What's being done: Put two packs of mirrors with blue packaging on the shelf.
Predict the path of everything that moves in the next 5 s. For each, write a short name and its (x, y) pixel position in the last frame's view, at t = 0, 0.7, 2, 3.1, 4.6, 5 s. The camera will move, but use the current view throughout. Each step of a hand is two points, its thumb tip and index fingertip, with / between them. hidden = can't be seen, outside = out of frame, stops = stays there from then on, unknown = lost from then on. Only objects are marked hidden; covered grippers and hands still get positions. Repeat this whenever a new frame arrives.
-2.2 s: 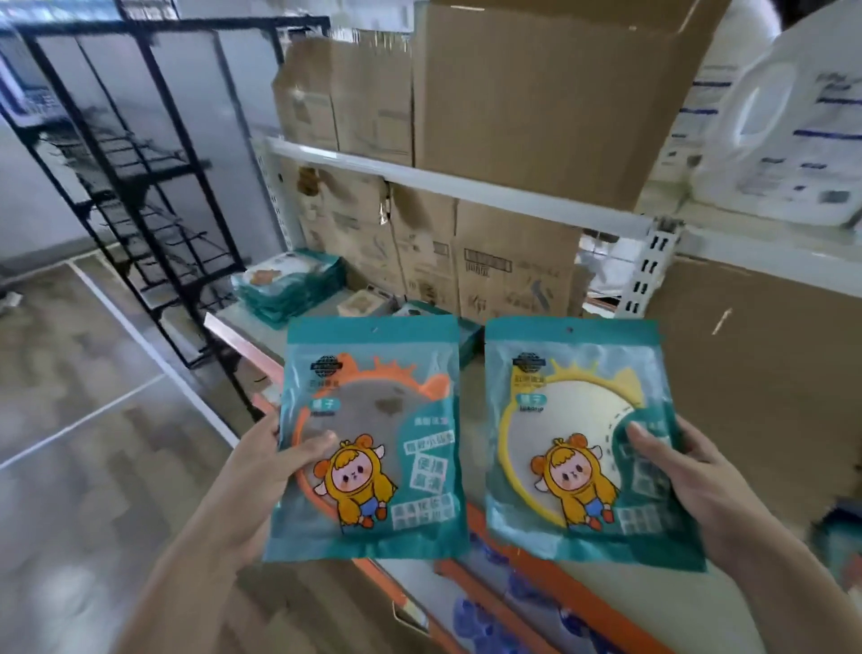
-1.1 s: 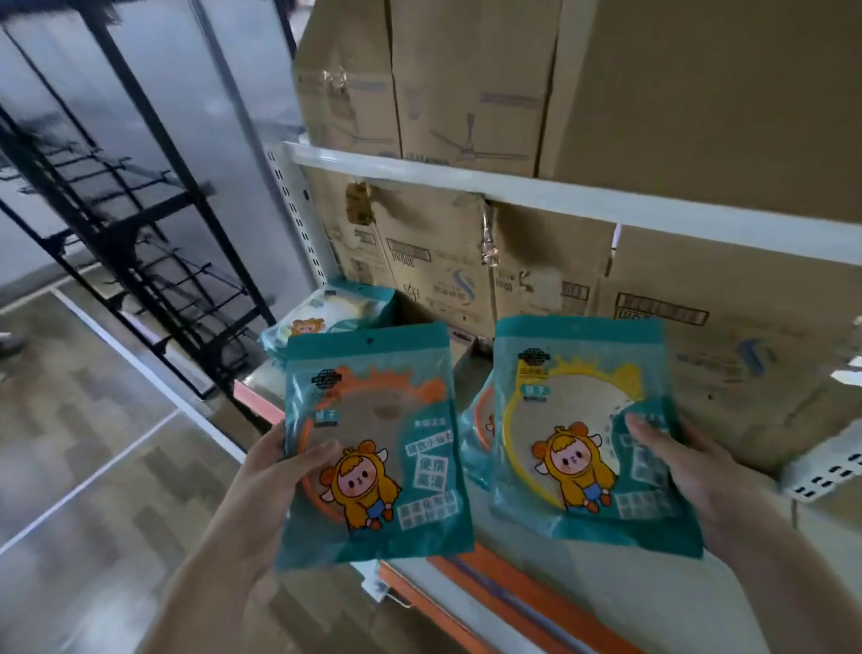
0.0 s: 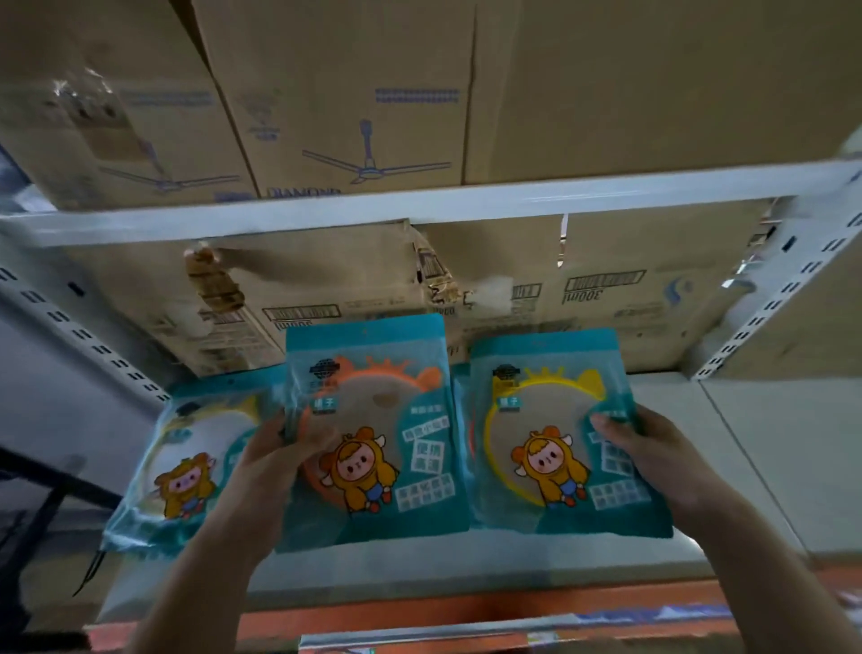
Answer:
teal pack with orange mirror: (373, 432) (373, 449) (340, 478) (223, 446) (183, 458) (183, 458)
teal pack with yellow mirror: (563, 432) (530, 431) (534, 436) (536, 426) stops
left hand: (332, 431)/(339, 410) (337, 453)/(342, 433) (300, 497)/(300, 470) (162, 449)/(166, 427) (144, 481)/(151, 442) outside/(50, 568)
right hand: (595, 420)/(584, 420) (552, 418)/(563, 416) (559, 413)/(581, 382) (314, 519)/(319, 495) (286, 543)/(300, 508) outside/(228, 570)

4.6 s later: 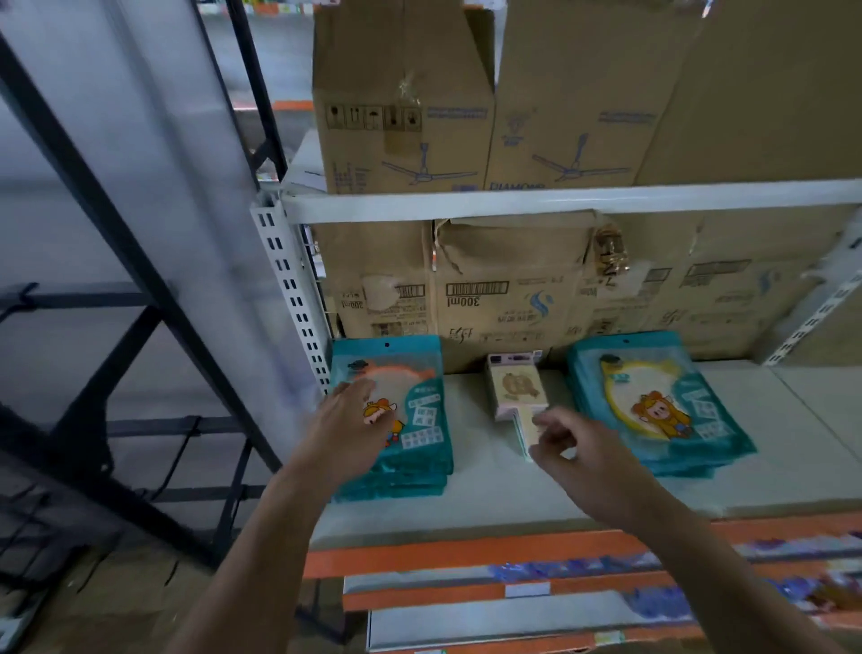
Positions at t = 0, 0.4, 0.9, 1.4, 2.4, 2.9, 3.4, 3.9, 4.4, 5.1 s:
left hand: (389, 409)/(377, 383) (533, 475)/(515, 392) outside/(579, 626) outside/(606, 650) outside outside outside outside outside outside
right hand: (531, 449)/(531, 425) (665, 468)/(657, 382) outside/(776, 603) outside/(854, 616) outside outside outside outside outside outside

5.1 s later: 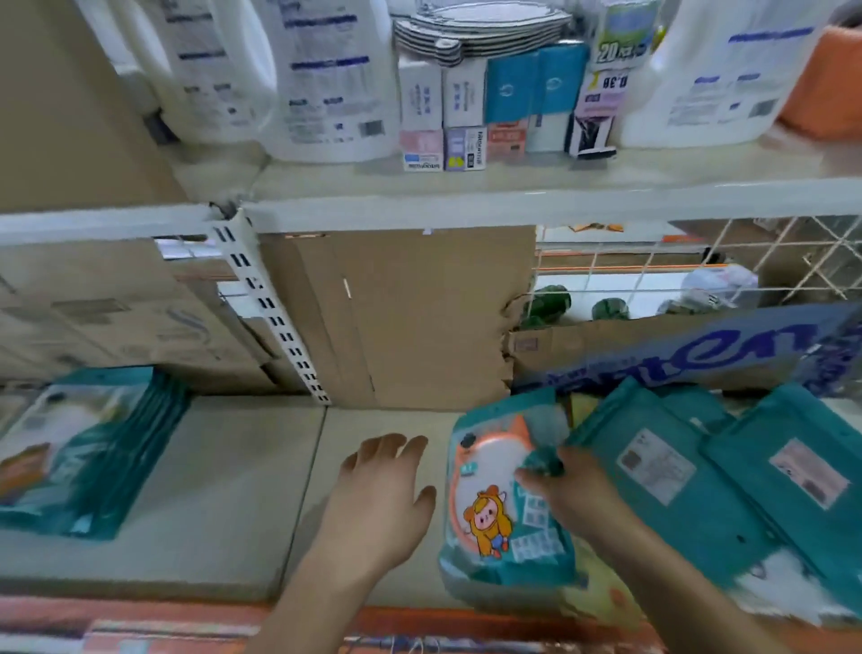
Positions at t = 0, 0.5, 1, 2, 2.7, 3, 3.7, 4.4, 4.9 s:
teal pack with orange mirror: (506, 492) (350, 488) (362, 482) stops
teal pack with dark blue mirror: (667, 479) (667, 479) (667, 479) (639, 489) (577, 496) (455, 466) (506, 488) (515, 494) (515, 494)
left hand: (433, 480)/(423, 426) (287, 514)/(287, 461) (374, 503)/(379, 453) (591, 474)/(583, 426) (456, 469)/(445, 419) (342, 475)/(337, 422) (464, 491)/(462, 438) (603, 496)/(602, 448) (667, 500)/(662, 448)
right hand: (517, 470)/(527, 475) (365, 476)/(373, 481) (440, 486)/(466, 479) (661, 444)/(676, 401) (563, 454)/(569, 453) (454, 444)/(445, 448) (577, 515)/(532, 498) (725, 511)/(737, 467) (751, 512)/(780, 482)

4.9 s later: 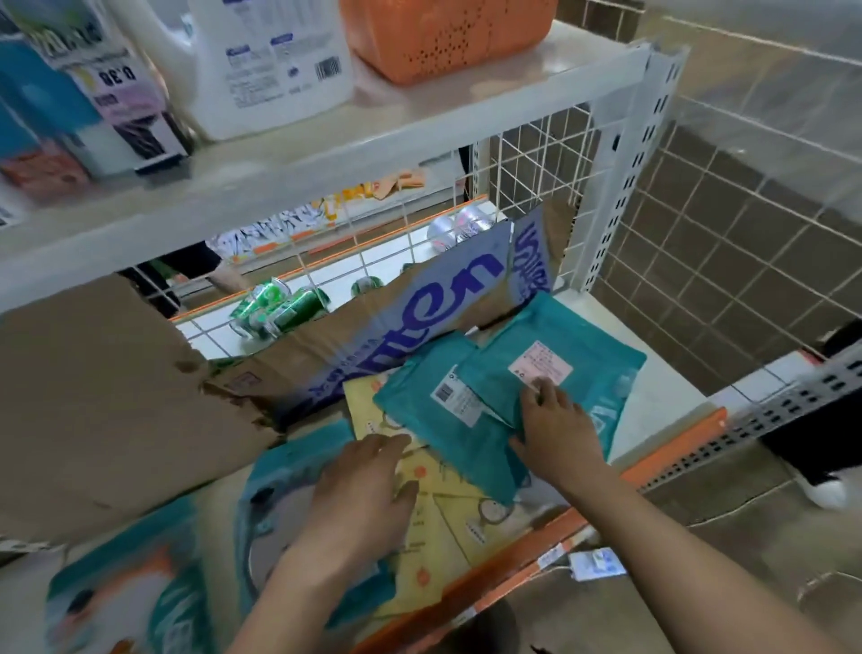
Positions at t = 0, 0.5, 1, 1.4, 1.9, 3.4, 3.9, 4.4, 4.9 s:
teal pack with orange mirror: (550, 371) (525, 407) (487, 453) (494, 452) (511, 348) (580, 386) stops
teal pack with blue-green mirror: (454, 409) (454, 409) (454, 409) (454, 409) (454, 409) (454, 409) (449, 409) (406, 420) (439, 424)
left hand: (416, 476)/(408, 423) (391, 488)/(389, 430) (328, 508)/(329, 453) (306, 517)/(305, 461) (359, 471)/(359, 418) (365, 484)/(351, 438) (336, 493)/(333, 445) (311, 508)/(315, 451) (312, 479)/(313, 430)
right hand: (510, 432)/(527, 392) (504, 437)/(503, 438) (448, 501)/(448, 479) (379, 450)/(402, 438) (428, 368)/(461, 382) (423, 451)/(425, 399) (424, 458)/(435, 424) (428, 438)/(414, 420) (480, 373)/(441, 366)

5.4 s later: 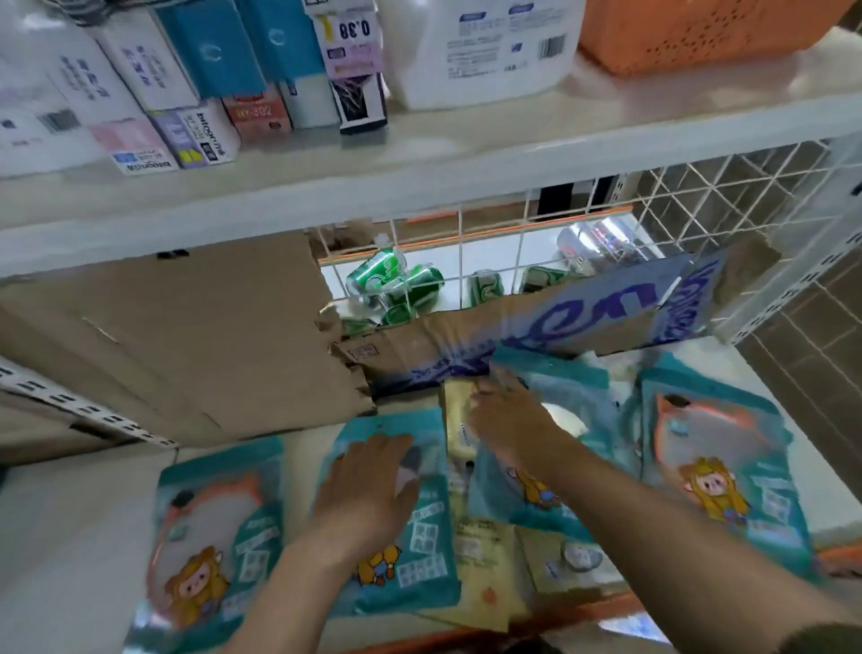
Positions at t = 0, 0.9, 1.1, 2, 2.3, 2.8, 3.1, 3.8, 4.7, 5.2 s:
teal pack with orange mirror: (215, 546) (215, 546) (203, 554) (211, 551) (167, 563) outside outside outside outside outside
teal pack with dark blue mirror: (391, 512) (395, 512) (390, 513) (377, 532) (362, 526) (144, 554) outside outside outside outside
teal pack with blue-green mirror: (545, 438) (519, 482) (519, 482) (519, 482) (519, 482) (519, 482) hidden hidden hidden hidden
left hand: (416, 469)/(413, 427) (243, 536)/(244, 491) (188, 549)/(169, 506) (189, 559)/(170, 505) (131, 595)/(122, 554) outside outside outside outside outside
right hand: (499, 436)/(495, 438) (403, 482)/(445, 467) (386, 506)/(438, 478) (392, 518)/(396, 508) (373, 513)/(379, 503) (138, 557)/(187, 525) outside outside outside outside

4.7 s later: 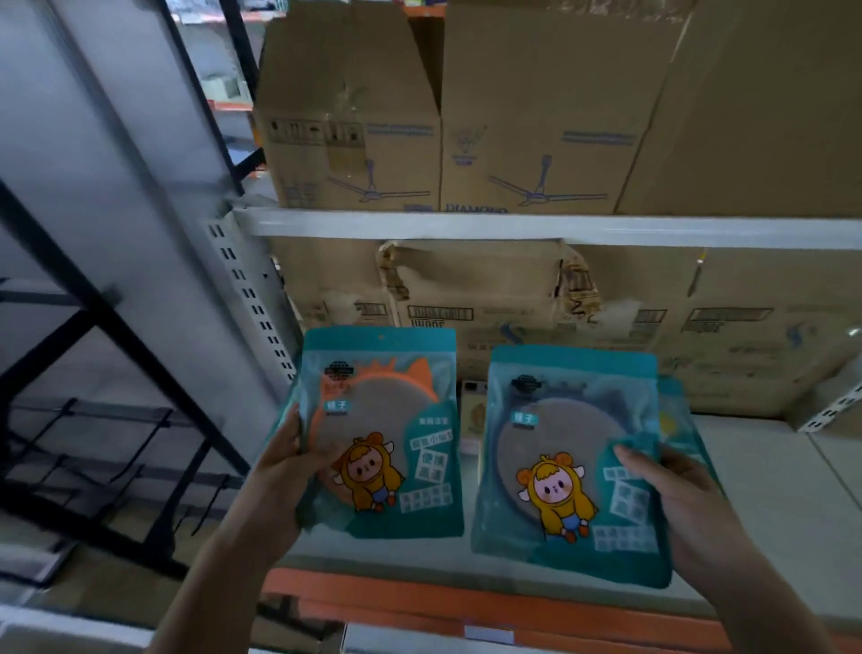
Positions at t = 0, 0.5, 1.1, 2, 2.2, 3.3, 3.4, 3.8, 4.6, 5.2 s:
teal pack with orange mirror: (380, 432) (320, 423) (334, 424) stops
teal pack with dark blue mirror: (572, 463) (508, 455) (494, 460) (566, 467) (611, 466) (628, 456) (629, 456) (623, 458) (643, 463) (643, 463)
left hand: (343, 451)/(348, 405) (280, 425)/(278, 400) (305, 417)/(297, 395) (328, 398)/(327, 368) (409, 399)/(416, 378) (552, 422)/(547, 390) (552, 423)/(548, 392) (561, 432)/(553, 400) (591, 571)/(584, 471) outside
right hand: (617, 451)/(608, 441) (538, 437)/(534, 439) (517, 443)/(515, 442) (598, 456)/(592, 450) (654, 458)/(643, 455) (684, 432)/(681, 430) (685, 433)/(684, 427) (680, 436)/(690, 424) (736, 575)/(745, 471) outside

